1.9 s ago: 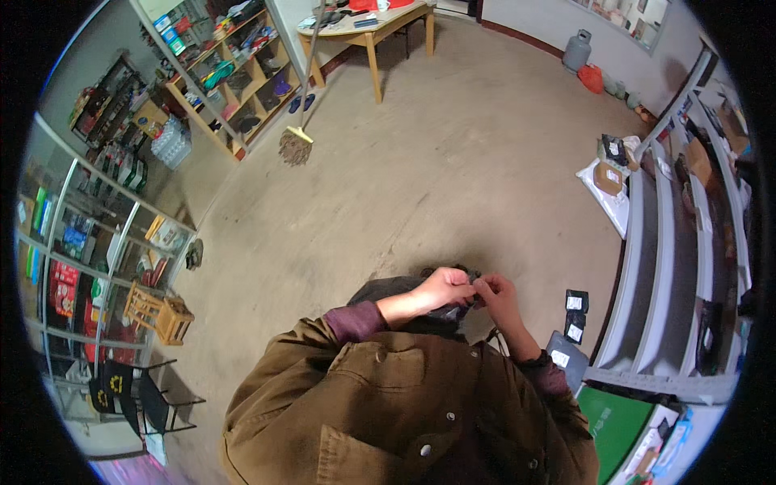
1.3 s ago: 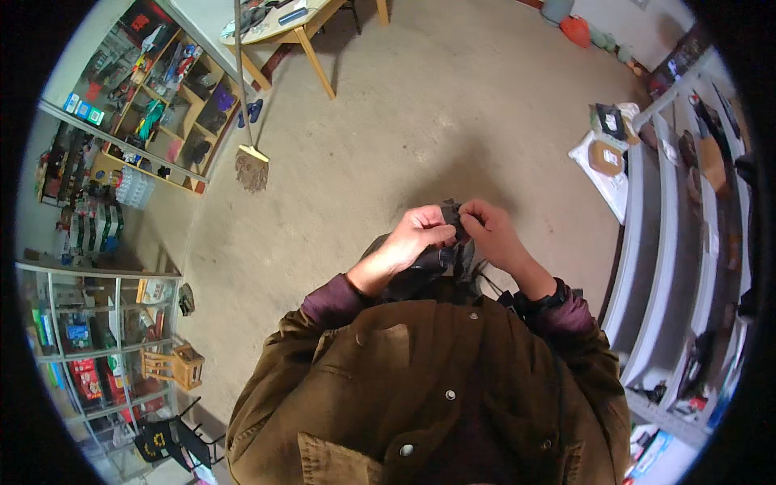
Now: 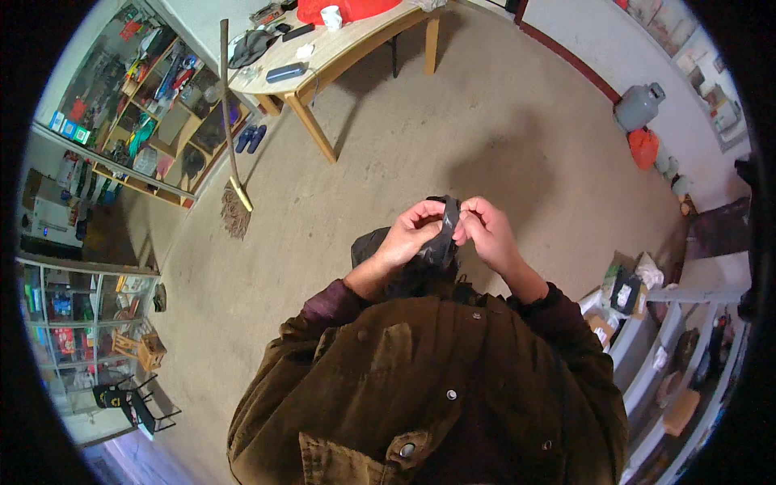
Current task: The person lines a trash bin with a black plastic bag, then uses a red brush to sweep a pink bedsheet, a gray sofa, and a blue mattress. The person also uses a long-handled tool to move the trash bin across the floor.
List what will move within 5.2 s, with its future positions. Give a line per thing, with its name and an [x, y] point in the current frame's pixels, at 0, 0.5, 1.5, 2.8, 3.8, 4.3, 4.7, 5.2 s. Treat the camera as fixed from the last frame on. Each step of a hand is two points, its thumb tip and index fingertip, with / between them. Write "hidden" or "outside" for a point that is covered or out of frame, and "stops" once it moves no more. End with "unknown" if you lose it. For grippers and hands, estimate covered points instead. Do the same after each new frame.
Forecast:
black plastic bag: [434, 242] [444, 134] [499, 20] outside outside outside outside outside
left hand: [441, 223]/[448, 217] [458, 116]/[464, 118] [512, 19]/[511, 23] outside outside outside outside outside
right hand: [463, 218]/[458, 218] [467, 112]/[467, 107] [523, 17]/[522, 16] outside outside outside outside outside

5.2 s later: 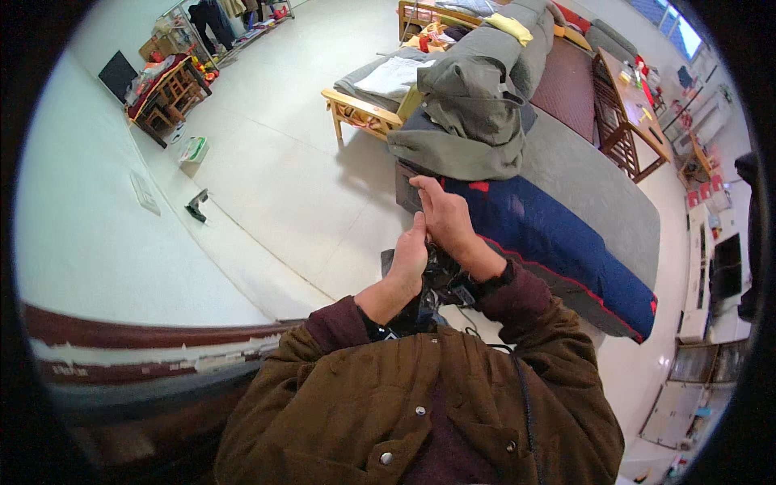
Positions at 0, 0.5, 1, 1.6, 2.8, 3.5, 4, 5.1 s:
black plastic bag: [436, 273] [414, 190] [305, 137] [261, 88] [238, 42] [235, 40] [249, 23] [271, 10]
left hand: [413, 215]/[432, 230] [385, 147]/[403, 158] [285, 104]/[299, 105] [236, 83]/[242, 96] [230, 44]/[231, 47] [235, 36]/[237, 38] [248, 21]/[249, 22] [253, 19]/[252, 20]
right hand: [414, 210]/[414, 188] [382, 142]/[375, 126] [284, 105]/[277, 101] [269, 70]/[268, 72] [235, 44]/[235, 46] [239, 33]/[240, 34] [254, 18]/[254, 20] outside

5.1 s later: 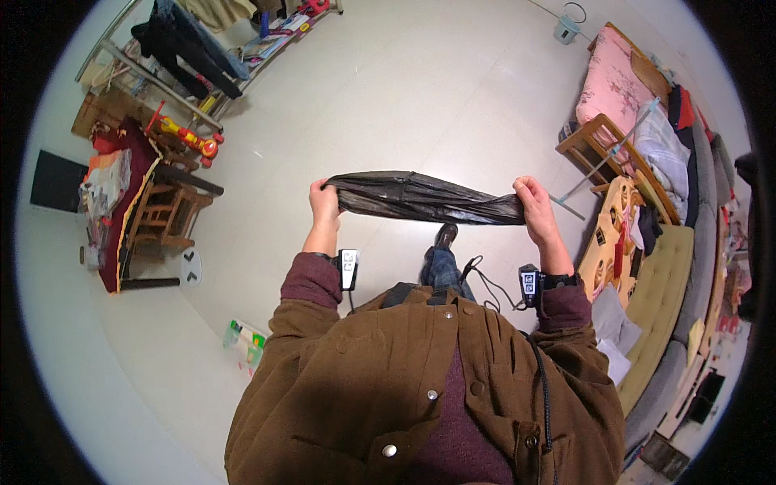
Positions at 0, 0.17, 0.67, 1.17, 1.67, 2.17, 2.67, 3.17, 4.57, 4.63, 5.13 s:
black plastic bag: [424, 199] [454, 164] [488, 96] outside [485, 41] outside outside outside outside stops
left hand: [337, 185]/[326, 175] [423, 165]/[410, 126] [428, 57]/[429, 54] outside [440, 19]/[436, 21] outside outside outside outside outside outside
right hand: [517, 180]/[513, 184] [506, 136]/[501, 137] [540, 116]/[541, 114] outside [534, 40]/[536, 46] [577, 2]/[577, 0] outside [550, 12]/[548, 14] outside outside outside

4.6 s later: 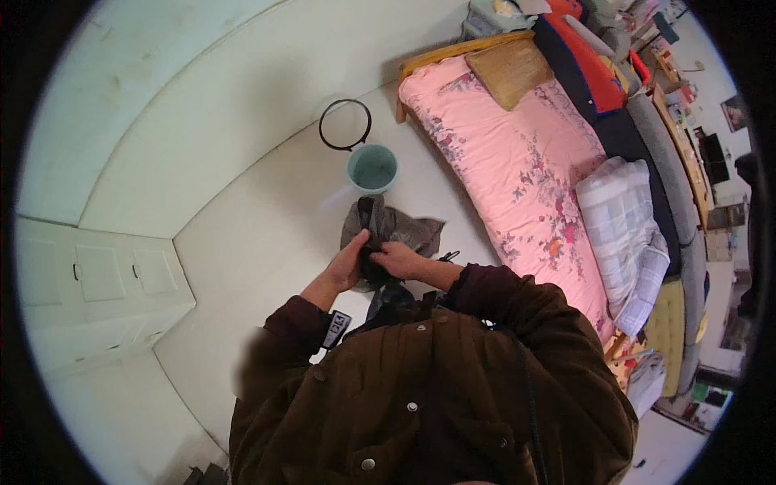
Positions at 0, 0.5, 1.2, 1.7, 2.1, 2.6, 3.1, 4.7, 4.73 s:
black plastic bag: [386, 239] [382, 210] [412, 210] [370, 170] [376, 162] [377, 162] [381, 165] [364, 179] [359, 182]
light blue trash bin with hinged ring: [371, 169] [371, 169] [371, 169] [371, 169] [371, 169] [371, 169] [371, 169] [356, 172] [351, 176]
left hand: [371, 240]/[385, 237] [406, 242]/[414, 245] [387, 235]/[383, 238] [364, 173]/[362, 170] [377, 159]/[374, 166] [360, 159]/[353, 156] [372, 186]/[376, 178] [336, 190]/[330, 190] [333, 196]/[326, 197]
right hand: [369, 264]/[370, 257] [367, 201]/[363, 198] [459, 197]/[454, 200] [383, 162]/[379, 152] [382, 161]/[386, 162] [407, 162]/[407, 168] [418, 159]/[418, 160] [372, 156]/[372, 154] [366, 159]/[365, 157]

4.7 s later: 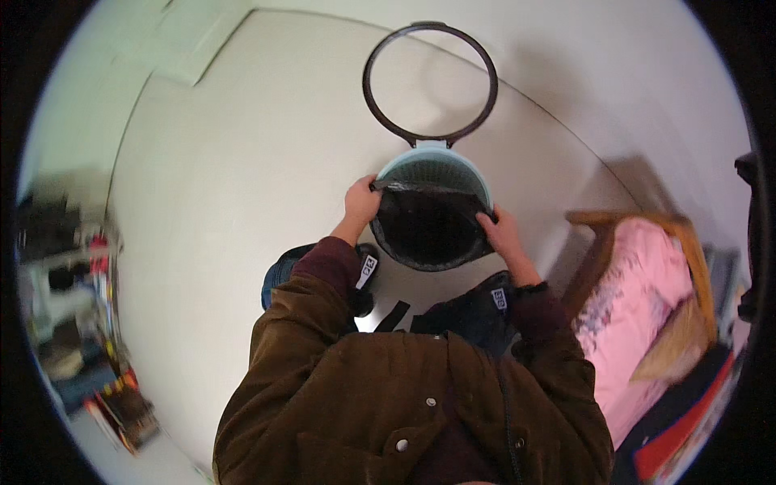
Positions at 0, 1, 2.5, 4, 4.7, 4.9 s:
black plastic bag: [430, 227] [278, 286] [293, 279] [290, 277] [274, 248] [252, 215]
light blue trash bin with hinged ring: [432, 209] [268, 278] [294, 279] [290, 276] [274, 248] [255, 216]
left hand: [379, 190]/[374, 177] [254, 295]/[258, 289] [258, 277]/[263, 274] [257, 298]/[258, 294] [235, 272]/[244, 267] [215, 260]/[224, 247]
right hand: [480, 218]/[484, 210] [292, 215]/[300, 207] [304, 207]/[310, 206] [338, 233]/[344, 224] [314, 224]/[317, 215] [288, 206]/[296, 197]

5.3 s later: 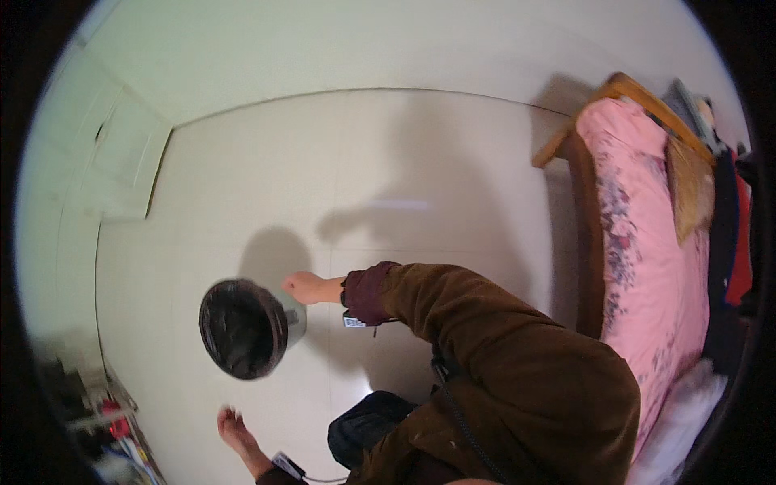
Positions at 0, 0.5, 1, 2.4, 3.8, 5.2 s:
left hand: [224, 416]/[222, 408] [267, 409]/[268, 402] [431, 440]/[426, 425] unknown
right hand: [285, 292]/[288, 288] [416, 338]/[405, 335] outside unknown

